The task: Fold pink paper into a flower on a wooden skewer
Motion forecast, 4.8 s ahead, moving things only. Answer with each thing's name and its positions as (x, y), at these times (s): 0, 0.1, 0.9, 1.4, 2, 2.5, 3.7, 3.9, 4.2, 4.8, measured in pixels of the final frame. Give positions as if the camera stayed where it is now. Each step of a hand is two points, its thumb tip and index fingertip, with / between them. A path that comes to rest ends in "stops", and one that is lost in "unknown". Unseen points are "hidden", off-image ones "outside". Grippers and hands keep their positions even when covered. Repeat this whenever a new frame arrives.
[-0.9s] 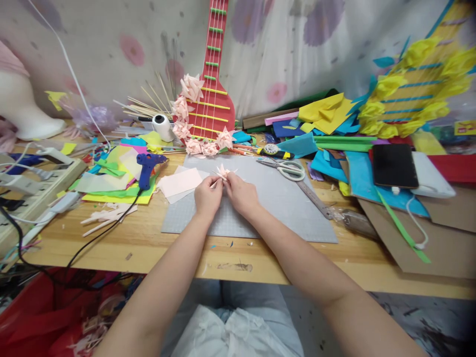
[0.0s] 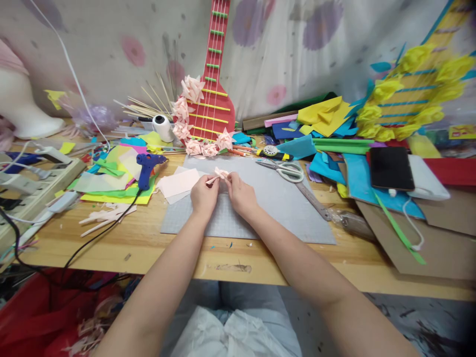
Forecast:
thin wooden skewer: (212, 179) (210, 178) (210, 176) (220, 175) (232, 173) (234, 169) (230, 179) stops
left hand: (218, 179)/(217, 180) (215, 178)/(214, 179) (216, 179)/(209, 170) (231, 186)/(218, 174) (211, 180)/(206, 174) (213, 185)/(212, 175) (223, 185)/(225, 176) stops

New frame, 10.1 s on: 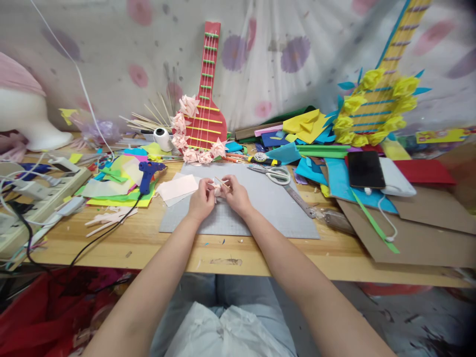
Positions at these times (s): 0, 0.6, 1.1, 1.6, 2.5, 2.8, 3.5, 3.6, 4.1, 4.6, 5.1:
pink paper flower: (218, 185) (214, 187) (215, 186) (217, 185) (221, 177) (219, 173) (218, 177) (217, 176) (214, 182) stops
thin wooden skewer: (223, 182) (201, 185) (205, 187) (209, 192) hidden hidden (203, 188) (203, 186) hidden hidden hidden
left hand: (213, 192)/(213, 183) (215, 191)/(203, 178) (210, 194)/(205, 183) (212, 194)/(209, 188) (215, 183)/(215, 184) (215, 179)/(215, 181) (211, 181)/(211, 185) (210, 181)/(209, 185) (212, 184)/(210, 183) stops
right hand: (222, 186)/(222, 180) (227, 187)/(226, 186) (219, 188)/(222, 191) (215, 187)/(220, 194) (215, 187)/(219, 190) (217, 185)/(221, 186) (215, 188)/(218, 190) (213, 190)/(217, 189) (217, 190)/(217, 186) (217, 190)/(217, 189) (219, 189)/(220, 192)

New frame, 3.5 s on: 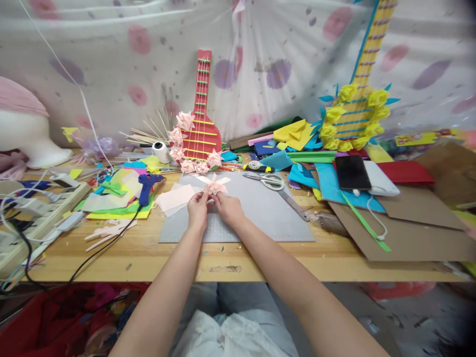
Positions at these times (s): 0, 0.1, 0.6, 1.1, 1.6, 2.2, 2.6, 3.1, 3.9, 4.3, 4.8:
pink paper flower: (215, 185) (214, 185) (212, 191) (211, 189) (211, 189) (216, 188) (216, 188) (214, 191) (212, 193) stops

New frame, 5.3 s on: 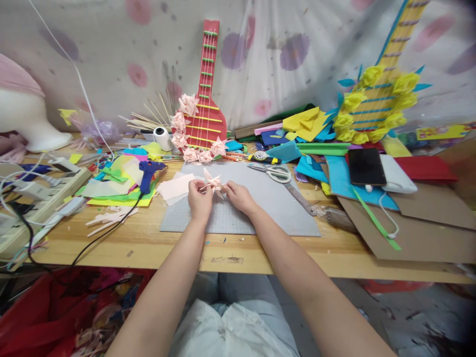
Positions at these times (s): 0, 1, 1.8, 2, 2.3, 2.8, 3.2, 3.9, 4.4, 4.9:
left hand: (210, 186)/(203, 183) (216, 186)/(211, 186) (218, 188)/(214, 187) stops

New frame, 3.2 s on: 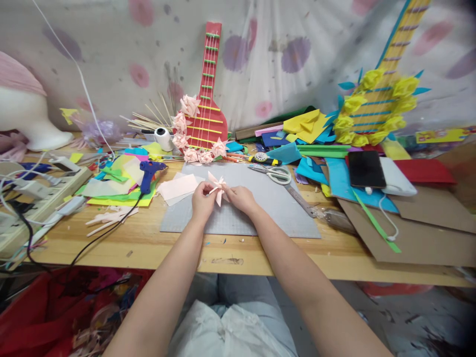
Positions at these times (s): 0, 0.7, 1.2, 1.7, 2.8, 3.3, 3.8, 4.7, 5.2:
pink paper flower: (219, 186) (216, 185) (215, 185) (217, 185) (214, 183) (210, 182) (207, 181) (222, 182) (219, 183)
thin wooden skewer: (211, 190) (210, 188) (209, 190) (210, 189) (207, 188) (200, 186) (227, 179) stops
left hand: (219, 189)/(214, 189) (217, 188)/(215, 187) (217, 187)/(214, 188) (217, 188)/(214, 189) (216, 186)/(212, 188) (209, 183)/(205, 185) (205, 182)/(203, 183) (224, 195)/(223, 187) (215, 186)/(211, 186)
right hand: (222, 184)/(226, 202) (221, 184)/(226, 195) (220, 184)/(222, 192) (218, 186)/(223, 194) (216, 188)/(221, 193) (217, 189)/(224, 193) (222, 191)/(227, 188) stops

